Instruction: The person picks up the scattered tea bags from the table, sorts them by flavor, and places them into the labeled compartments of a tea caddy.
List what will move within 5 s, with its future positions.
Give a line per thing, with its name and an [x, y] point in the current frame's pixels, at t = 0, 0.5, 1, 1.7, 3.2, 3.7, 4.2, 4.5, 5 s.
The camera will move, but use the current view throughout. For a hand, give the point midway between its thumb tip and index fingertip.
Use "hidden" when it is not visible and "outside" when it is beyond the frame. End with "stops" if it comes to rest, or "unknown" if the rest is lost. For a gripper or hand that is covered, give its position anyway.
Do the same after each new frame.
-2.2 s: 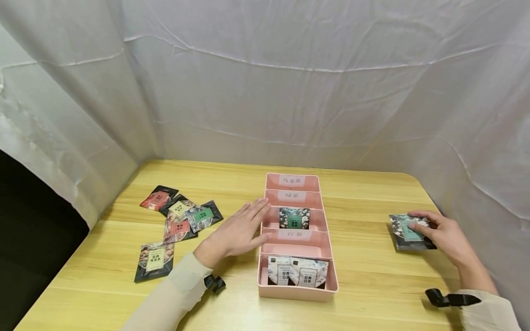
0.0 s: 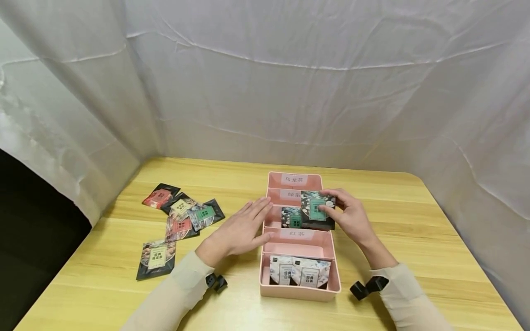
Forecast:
dark floral tea bag with green label: [318, 211] [308, 216] [307, 221] stops
right hand: [321, 200] [311, 207] [315, 211] [320, 229] [326, 240] stops

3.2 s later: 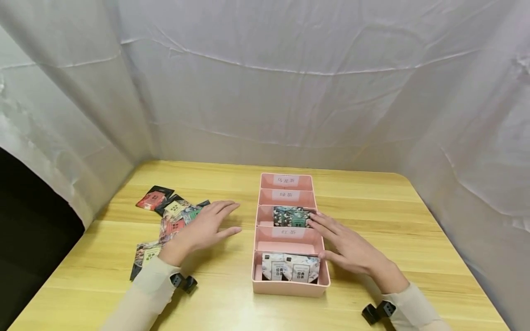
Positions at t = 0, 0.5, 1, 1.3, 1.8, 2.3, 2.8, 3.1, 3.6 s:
grey-patterned tea bag with green label: [194, 211] [194, 211] [199, 215] [199, 215] [201, 215] [204, 213] [212, 203] [217, 201] [236, 186]
left hand: [242, 216] [219, 213] [203, 214] [197, 215] [199, 215] [204, 211] [209, 201] [215, 198] [231, 181]

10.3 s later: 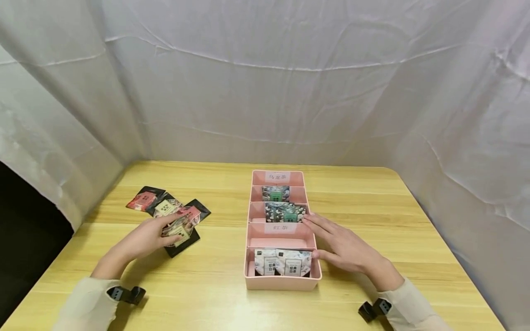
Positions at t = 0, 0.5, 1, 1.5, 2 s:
black tea bag with yellow label: [178, 235] [194, 217] [212, 200] [230, 185] [245, 175]
left hand: [185, 225] [197, 212] [215, 190] [235, 176] [250, 166]

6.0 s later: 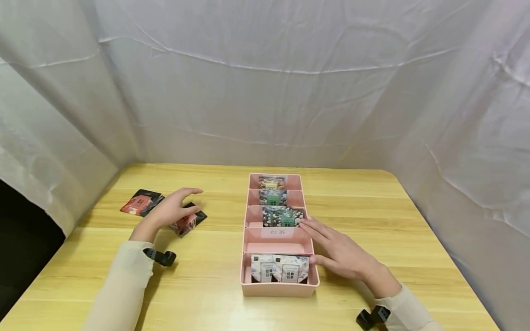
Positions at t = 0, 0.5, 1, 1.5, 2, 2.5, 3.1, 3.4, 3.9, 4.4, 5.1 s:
black tea bag with red label: [188, 221] [188, 219] [187, 220] [191, 219] [195, 216] [196, 207] [203, 209] [213, 203] [239, 198] [260, 214] [273, 237]
left hand: [203, 199] [189, 211] [186, 221] [190, 216] [194, 211] [193, 197] [203, 199] [211, 196] [239, 191] [261, 205] [278, 231]

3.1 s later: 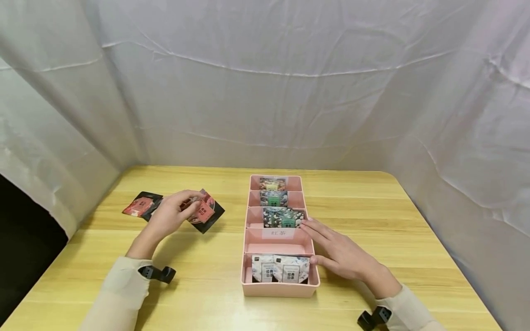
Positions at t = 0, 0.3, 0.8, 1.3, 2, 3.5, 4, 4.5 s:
black tea bag with red label: [205, 211] [214, 204] [240, 199] [261, 215] [274, 237] [282, 243] stops
left hand: [204, 200] [212, 197] [240, 192] [262, 206] [279, 231] [254, 207] [230, 195] [204, 197]

